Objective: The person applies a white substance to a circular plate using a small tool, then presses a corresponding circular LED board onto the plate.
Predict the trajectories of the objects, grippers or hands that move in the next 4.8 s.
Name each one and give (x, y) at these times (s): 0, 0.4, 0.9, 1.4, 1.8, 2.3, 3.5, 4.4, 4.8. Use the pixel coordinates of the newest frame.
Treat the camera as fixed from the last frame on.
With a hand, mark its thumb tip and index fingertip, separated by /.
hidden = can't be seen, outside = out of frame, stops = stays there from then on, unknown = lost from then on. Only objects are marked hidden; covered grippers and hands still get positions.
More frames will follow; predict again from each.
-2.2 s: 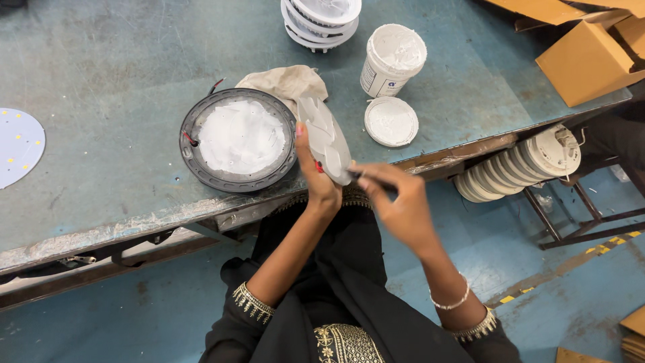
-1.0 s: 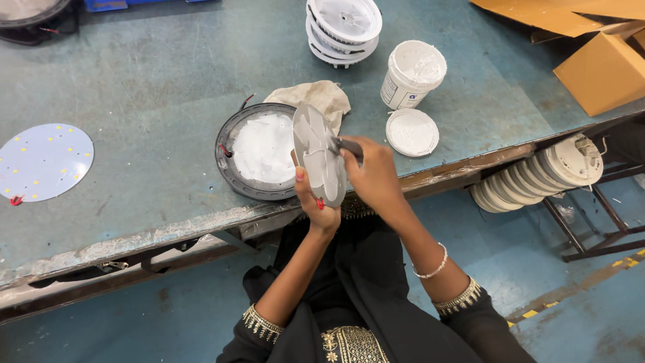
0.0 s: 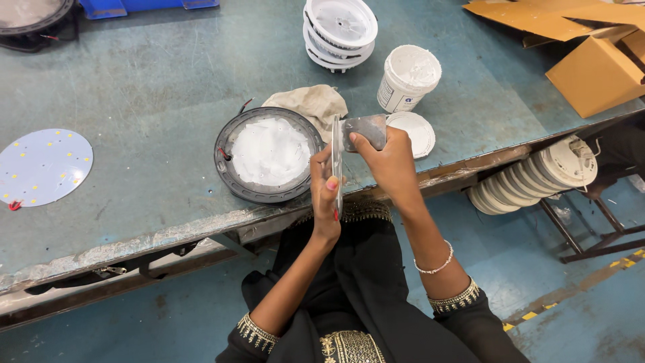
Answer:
round LED board with red wire: (337, 165) (340, 164) (337, 158) (332, 153) (331, 157) (313, 150) (265, 108) (267, 119) (289, 131)
flat metal scraper: (364, 133) (366, 137) (348, 165) (343, 168) (352, 204) (367, 146) (309, 140) (312, 137) (310, 130)
left hand: (333, 181)/(333, 147) (332, 165)/(337, 146) (316, 147)/(341, 140) (304, 141)/(336, 137) (292, 132)/(333, 125) (270, 132)/(312, 115) (245, 118)/(258, 94) (248, 133)/(255, 99) (257, 141)/(284, 118)
right hand: (353, 136)/(355, 138) (352, 144)/(356, 140) (347, 175)/(342, 156) (346, 167)/(334, 150) (352, 201)/(335, 187) (364, 151)/(354, 137) (305, 146)/(305, 133) (303, 148)/(308, 143) (314, 136)/(299, 120)

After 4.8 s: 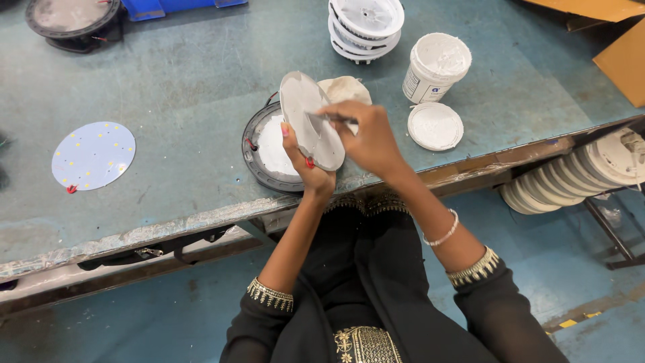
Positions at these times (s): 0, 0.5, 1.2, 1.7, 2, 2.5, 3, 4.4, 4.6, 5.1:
round LED board with red wire: (310, 121) (318, 126) (325, 138) (329, 142) (334, 147) (333, 148) (332, 147) (330, 151) (329, 150) (314, 142)
flat metal scraper: (331, 119) (353, 118) (352, 114) (357, 106) (350, 105) (348, 111) (341, 156) (367, 137) (355, 129) (356, 154)
left hand: (281, 130)/(306, 108) (283, 135)/(310, 108) (292, 146)/(317, 120) (303, 152)/(323, 127) (316, 158)/(330, 133) (310, 155)/(325, 130) (301, 150)/(333, 138) (283, 135)/(326, 119) (282, 134)/(325, 119) (272, 135)/(303, 115)
right hand: (335, 125)/(320, 109) (349, 125)/(345, 107) (348, 120)/(346, 106) (351, 114)/(359, 115) (342, 114)/(351, 117) (344, 115)/(349, 114) (348, 156)/(339, 139) (371, 146)/(357, 131) (365, 135)/(351, 122) (353, 157)/(351, 145)

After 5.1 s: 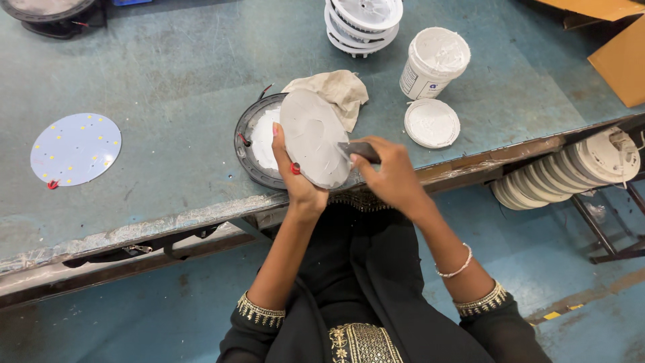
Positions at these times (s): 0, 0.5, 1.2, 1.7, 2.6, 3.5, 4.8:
round LED board with red wire: (314, 138) (304, 132) (306, 142) (295, 144) (317, 158) (298, 156) (297, 162)
flat metal scraper: (358, 151) (350, 155) (355, 125) (335, 156) (339, 153) (482, 129) (420, 154)
left hand: (272, 131)/(303, 111) (273, 142)/(298, 118) (270, 153)/(297, 125) (258, 160)/(284, 130) (279, 169)/(309, 148) (249, 160)/(281, 128) (248, 166)/(278, 136)
right hand: (354, 155)/(352, 142) (341, 159)/(344, 151) (350, 130)/(352, 121) (335, 161)/(333, 148) (342, 158)/(330, 138) (496, 130)/(494, 131) (420, 156)/(421, 161)

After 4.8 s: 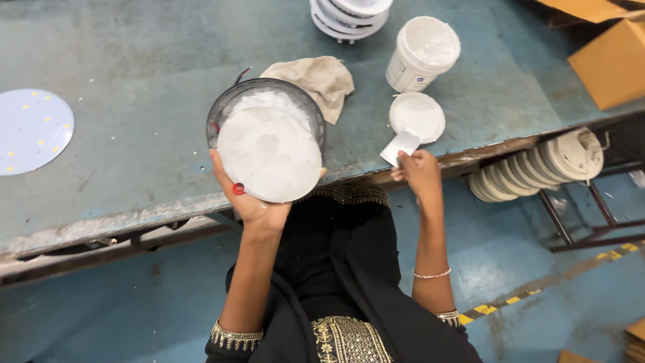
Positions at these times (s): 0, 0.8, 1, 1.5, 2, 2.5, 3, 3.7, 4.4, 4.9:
round LED board with red wire: (269, 154) (278, 158) (279, 161) (300, 164) (294, 106) (283, 114) (283, 126) (283, 123) (287, 129) (276, 130)
left hand: (212, 157)/(249, 123) (214, 151)/(259, 123) (217, 150)/(261, 125) (224, 157)/(287, 147) (217, 146)/(215, 128) (221, 148)/(226, 126) (222, 147)/(228, 129) (224, 149)/(229, 131) (222, 143)/(220, 126) (252, 154)/(210, 126)
right hand: (400, 151)/(401, 156) (352, 163)/(356, 159) (339, 167)/(343, 163) (357, 151)/(361, 150) (340, 89)/(346, 84) (319, 81)/(318, 86) (317, 91)/(314, 95) (318, 88)/(315, 92) (314, 96)/(318, 98) (313, 127)/(326, 97)

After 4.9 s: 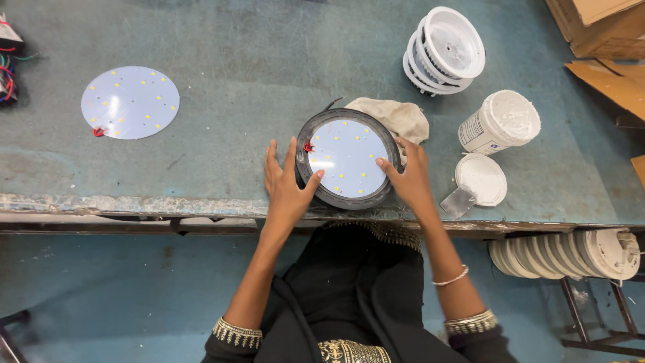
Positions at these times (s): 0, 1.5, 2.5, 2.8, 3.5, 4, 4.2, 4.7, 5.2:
left hand: (322, 174)/(292, 140) (287, 163)/(276, 143) stops
right hand: (379, 163)/(398, 139) (382, 142)/(365, 138) (376, 149)/(362, 136) (387, 127)/(373, 106) (360, 113)/(355, 96) (337, 136)/(321, 146) (335, 140)/(323, 149) (350, 159)/(333, 170) (392, 156)/(372, 137)

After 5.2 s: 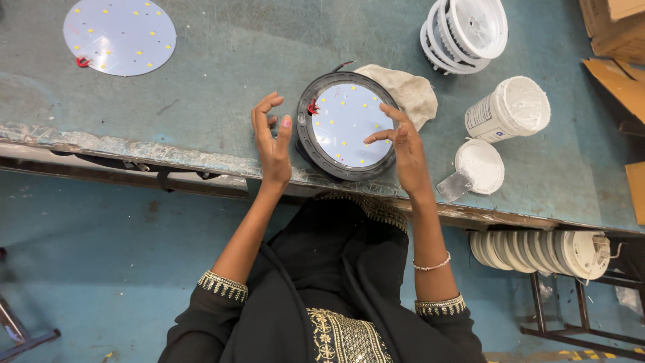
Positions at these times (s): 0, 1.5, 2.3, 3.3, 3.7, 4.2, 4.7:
left hand: (287, 120)/(280, 100) (283, 118)/(273, 98) (274, 119)/(265, 100) outside outside outside (256, 57)/(244, 63)
right hand: (402, 128)/(382, 107) (477, 134)/(420, 136) (545, 197)/(546, 174) (429, 163)/(461, 139) (416, 165)/(449, 146) (419, 160)/(442, 142) (443, 161)/(460, 141)

